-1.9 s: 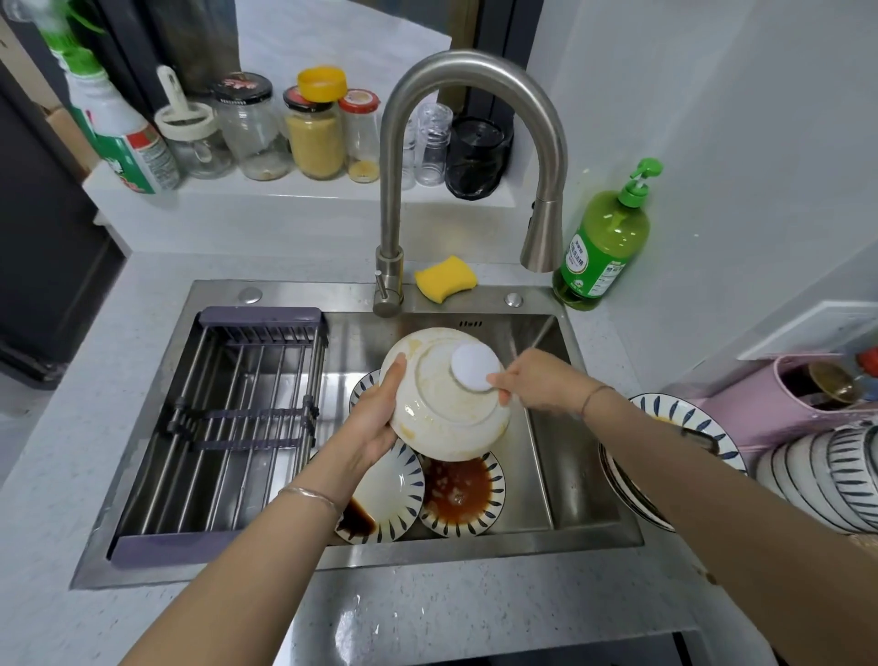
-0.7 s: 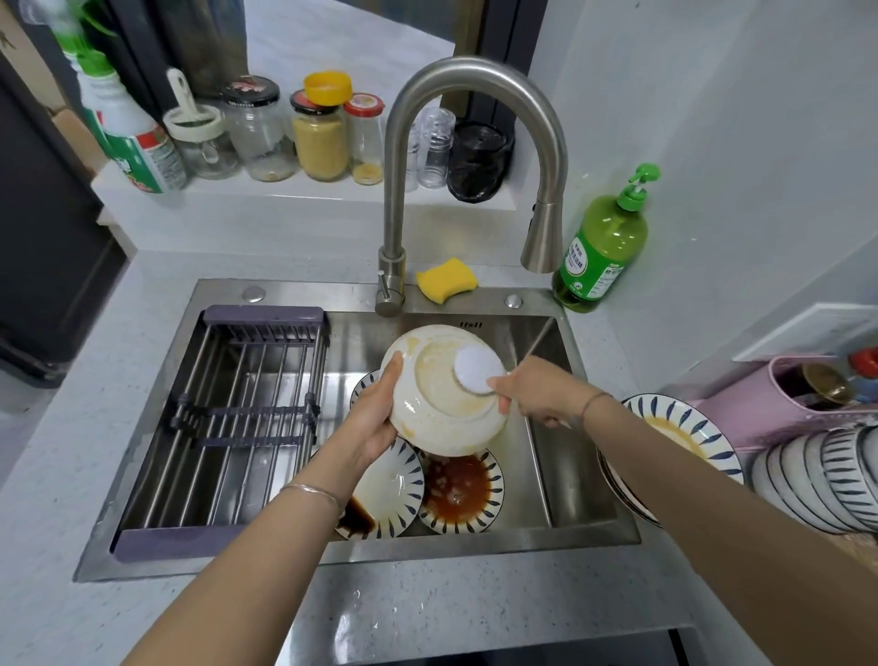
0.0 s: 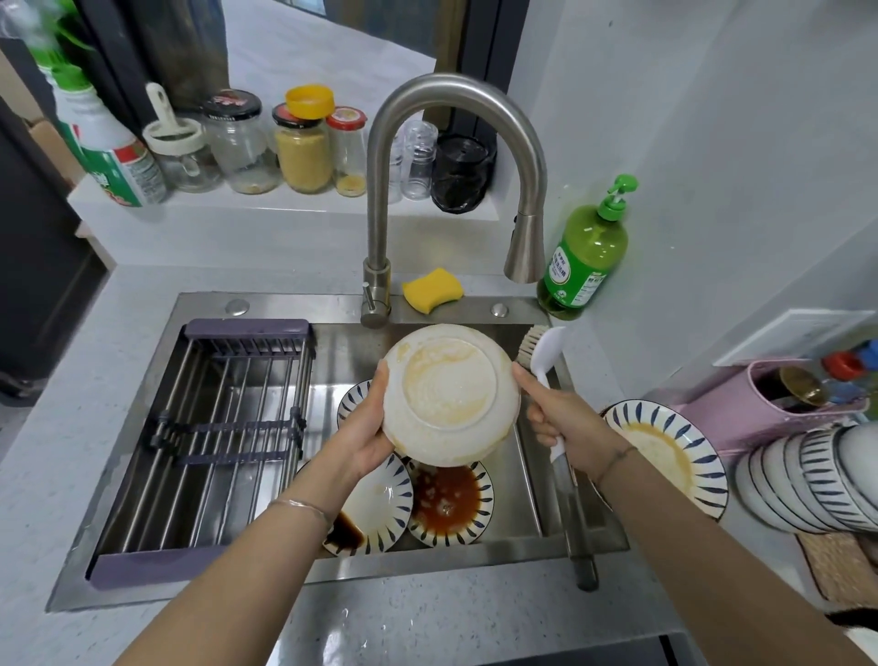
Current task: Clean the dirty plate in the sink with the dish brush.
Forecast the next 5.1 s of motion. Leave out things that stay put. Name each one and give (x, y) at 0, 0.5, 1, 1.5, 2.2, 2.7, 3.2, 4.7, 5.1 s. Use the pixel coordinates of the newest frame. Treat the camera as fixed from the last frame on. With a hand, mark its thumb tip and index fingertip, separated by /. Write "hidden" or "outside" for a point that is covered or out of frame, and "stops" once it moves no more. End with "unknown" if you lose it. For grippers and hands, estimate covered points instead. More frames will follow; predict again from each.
white dish brush with gray handle: (558, 453) (549, 444) (614, 444) (763, 508) (756, 541) (756, 544) (709, 507) (471, 465) (512, 442)
white plate with blue-striped rim: (450, 394) (448, 389) (509, 390) (657, 423) (663, 461) (661, 463) (667, 457) stops
sauce-stained plate with blue-striped rim: (365, 504) (365, 504) (365, 504) (365, 504) (365, 504) (365, 504) (365, 504) (386, 458) (423, 410)
left hand: (387, 362)/(424, 366) (396, 369)/(436, 405) (465, 358)/(478, 360) (613, 362)/(620, 391) (640, 403)/(617, 400) (623, 415)/(602, 393) (559, 414)/(538, 402) (333, 424)/(311, 439) (369, 401)/(381, 399)
right hand: (511, 369)/(524, 396) (522, 342)/(506, 386) (557, 388)/(564, 382) (729, 436)/(715, 449) (729, 476)/(720, 468) (719, 477)/(712, 479) (653, 446)/(652, 439) (426, 434)/(426, 443) (468, 399)/(475, 413)

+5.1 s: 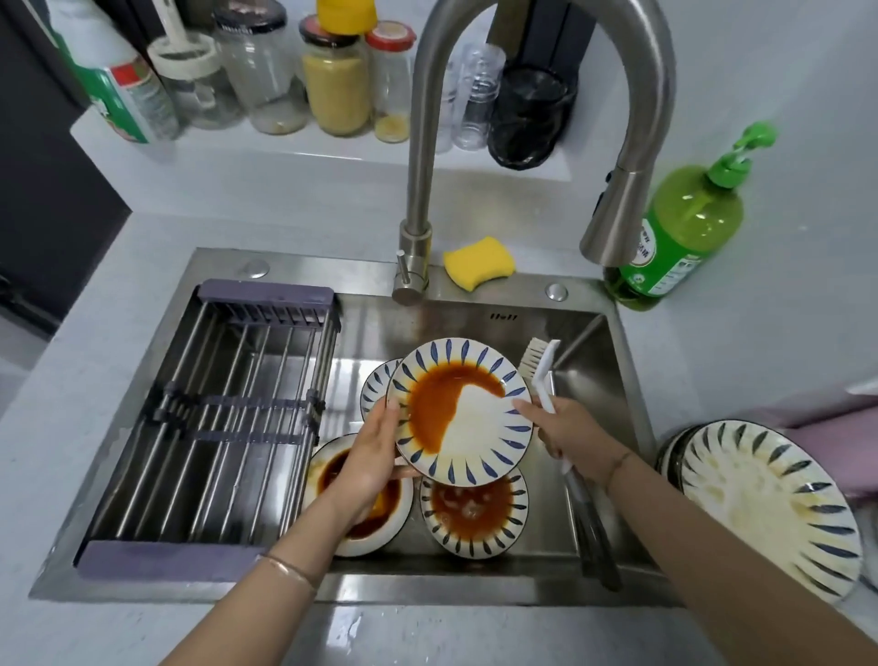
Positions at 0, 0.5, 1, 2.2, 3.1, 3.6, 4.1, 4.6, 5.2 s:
white dish brush with gray handle: (565, 460) (647, 475) (643, 469) (648, 438) (604, 458) (576, 447) (550, 441) (532, 436) (539, 445)
sauce-stained plate with blue-striped rim: (460, 412) (491, 414) (488, 427) (469, 409) (493, 414) (502, 429) (514, 400) (509, 392) (498, 385)
left hand: (396, 395)/(411, 391) (451, 365)/(459, 356) (477, 373)/(476, 350) (401, 371)/(433, 370) (420, 373)/(451, 387) (428, 380)/(462, 398) (433, 369)/(467, 377) (419, 361)/(458, 371) (412, 359)/(452, 373)
right hand: (515, 401)/(521, 419) (573, 409)/(571, 429) (577, 422)/(568, 449) (539, 417)/(560, 446) (498, 441)/(524, 474) (503, 401)/(515, 436) (491, 369)/(494, 407) (467, 373)/(474, 413) (459, 393)/(474, 431)

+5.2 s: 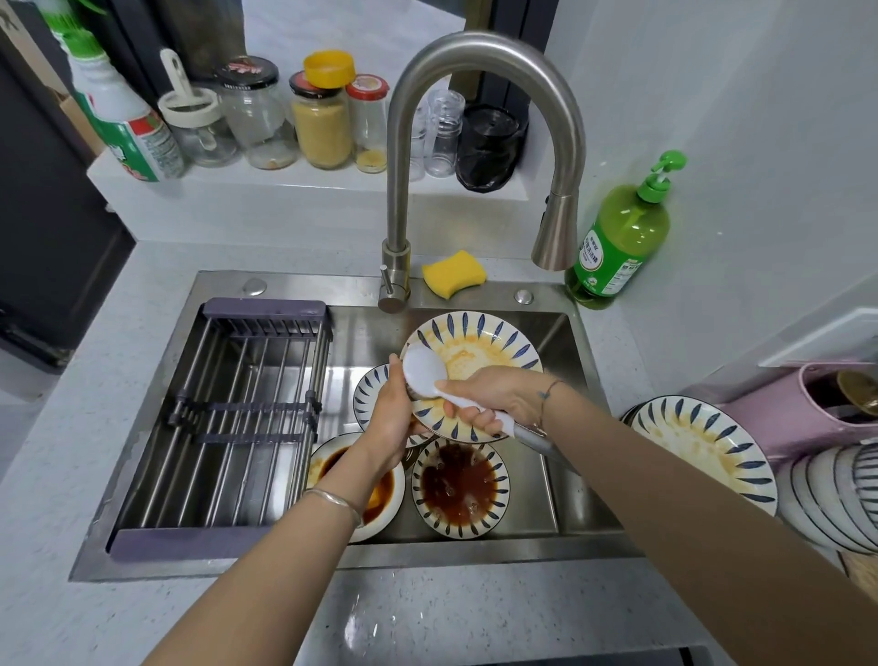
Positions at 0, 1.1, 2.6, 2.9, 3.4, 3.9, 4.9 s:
white dish brush with gray handle: (505, 420) (564, 450) (543, 427) (554, 444) (534, 439) (514, 437) (526, 443)
sauce-stained plate with blue-striped rim: (471, 375) (453, 389) (480, 422) (462, 406) (474, 415) (469, 412) (448, 377)
left hand: (397, 356)/(432, 368) (383, 359)/(419, 366) (412, 375)/(442, 390) (397, 371)/(430, 381) (404, 374)/(436, 388) (399, 372)/(431, 385) (375, 351)/(409, 364)
right hand: (437, 382)/(450, 411) (474, 436)/(497, 465) (474, 398)/(491, 429) (471, 427)/(491, 454) (458, 409)/(474, 438) (459, 390)/(467, 420) (443, 421)/(468, 442)

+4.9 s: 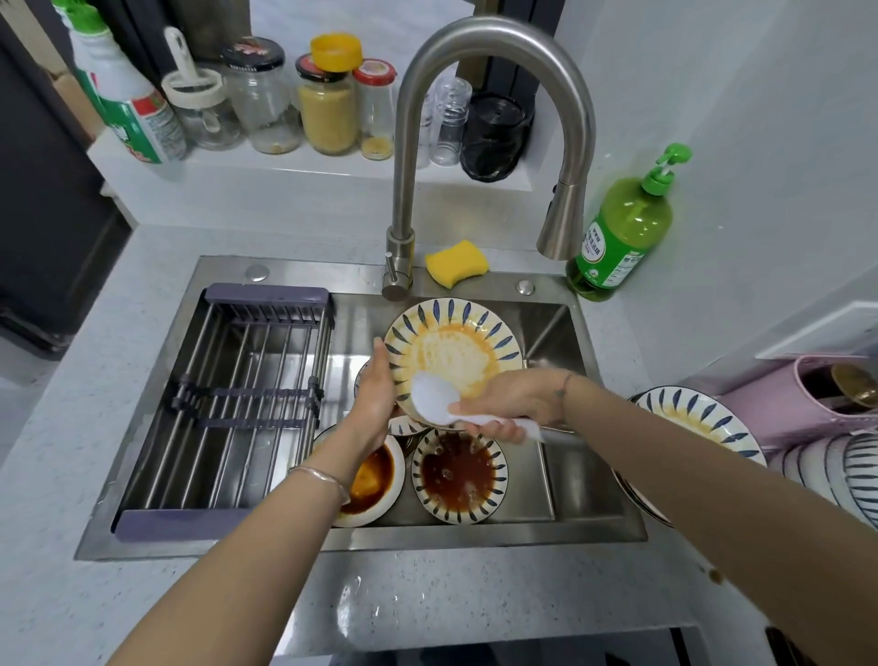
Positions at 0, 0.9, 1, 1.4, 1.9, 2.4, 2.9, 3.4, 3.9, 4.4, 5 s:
white dish brush with gray handle: (530, 428) (549, 448) (542, 438) (554, 433) (543, 438) (561, 423) (545, 398) (564, 392) (564, 405) (569, 407) (551, 466)
sauce-stained plate with blue-striped rim: (451, 364) (456, 384) (453, 370) (462, 361) (469, 360) (454, 367) (448, 378) (444, 373) (442, 377) (443, 374) (423, 355)
left hand: (380, 337)/(413, 351) (391, 349)/(424, 365) (383, 346)/(417, 358) (388, 339)/(419, 349) (491, 429)/(496, 356) (456, 382)/(463, 317) (457, 389)/(454, 332) (449, 386)/(453, 330) (448, 388)/(453, 328) (443, 373)/(437, 331) (411, 348)/(405, 321)
right hand: (448, 407)/(472, 427) (471, 423)/(492, 451) (473, 390)/(483, 423) (513, 351)/(514, 370) (511, 354)/(512, 375) (534, 344)/(517, 368) (477, 355)/(475, 383) (503, 333)/(499, 364) (494, 335)/(492, 368) (516, 338)/(504, 365) (507, 389)/(497, 415)

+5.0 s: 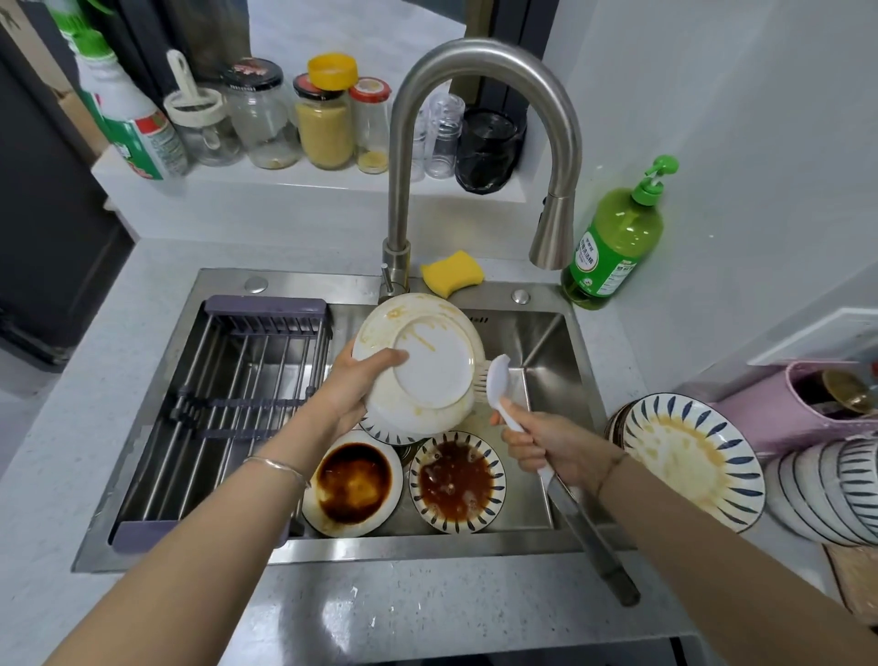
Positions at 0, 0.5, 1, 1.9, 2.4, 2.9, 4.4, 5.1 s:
white dish brush with gray handle: (546, 474) (535, 466) (530, 441) (561, 430) (552, 463) (541, 457) (567, 434) (551, 425)
sauce-stained plate with blue-striped rim: (418, 364) (411, 350) (416, 340) (430, 354) (423, 349) (421, 342) (445, 389) (448, 399)
left hand: (406, 358)/(400, 331) (394, 345)/(397, 340) (398, 336)/(406, 334) (406, 343)/(414, 344) (407, 342)/(412, 343) (409, 336)/(413, 338) (416, 361)/(429, 372) (416, 365)/(429, 380)
right hand: (502, 397)/(491, 423) (489, 388)/(478, 418) (499, 363)/(497, 381) (526, 354)/(511, 379) (497, 394)/(491, 422) (488, 385)/(482, 415) (493, 390)/(501, 418) (481, 378)/(488, 407)

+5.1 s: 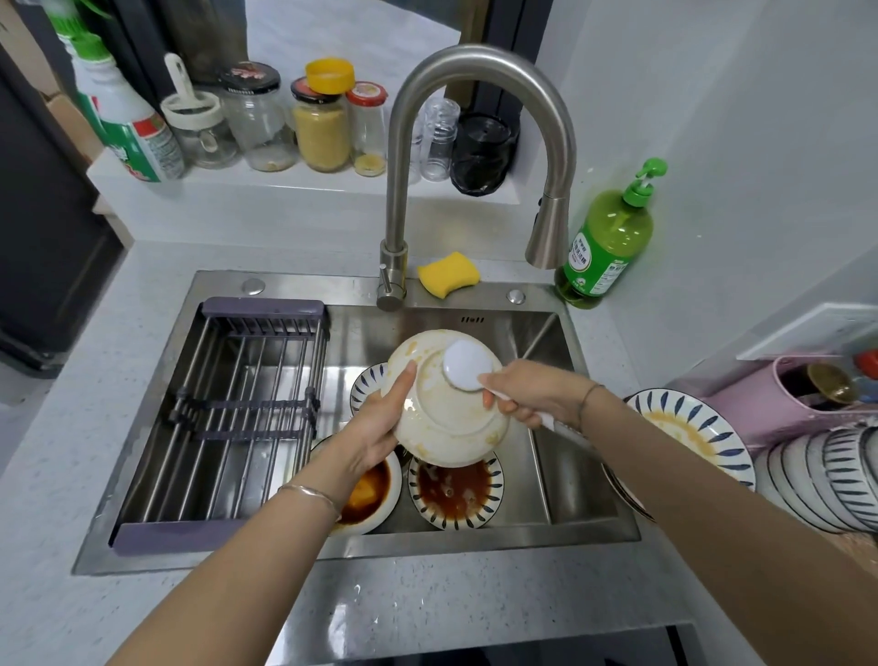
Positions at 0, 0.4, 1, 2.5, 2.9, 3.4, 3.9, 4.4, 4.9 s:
white dish brush with gray handle: (549, 420) (541, 415) (532, 450) (633, 471) (756, 506) (797, 550) (765, 551) (758, 548) (659, 456)
sauce-stained plate with blue-striped rim: (447, 397) (447, 398) (435, 385) (539, 389) (654, 401) (731, 433) (721, 449) (714, 446) (711, 444)
left hand: (415, 364)/(428, 378) (415, 366)/(428, 379) (405, 355)/(418, 373) (480, 367)/(504, 383) (582, 362)/(594, 369) (680, 383)/(644, 385) (685, 413)/(630, 382) (679, 413)/(627, 382) (523, 387)/(501, 376)
right hand: (480, 375)/(487, 403) (473, 371)/(482, 398) (462, 408)/(472, 436) (613, 356)/(585, 405) (707, 422)/(712, 420) (768, 466)/(761, 456) (737, 473)/(738, 472) (724, 471)/(727, 477) (602, 393)/(602, 381)

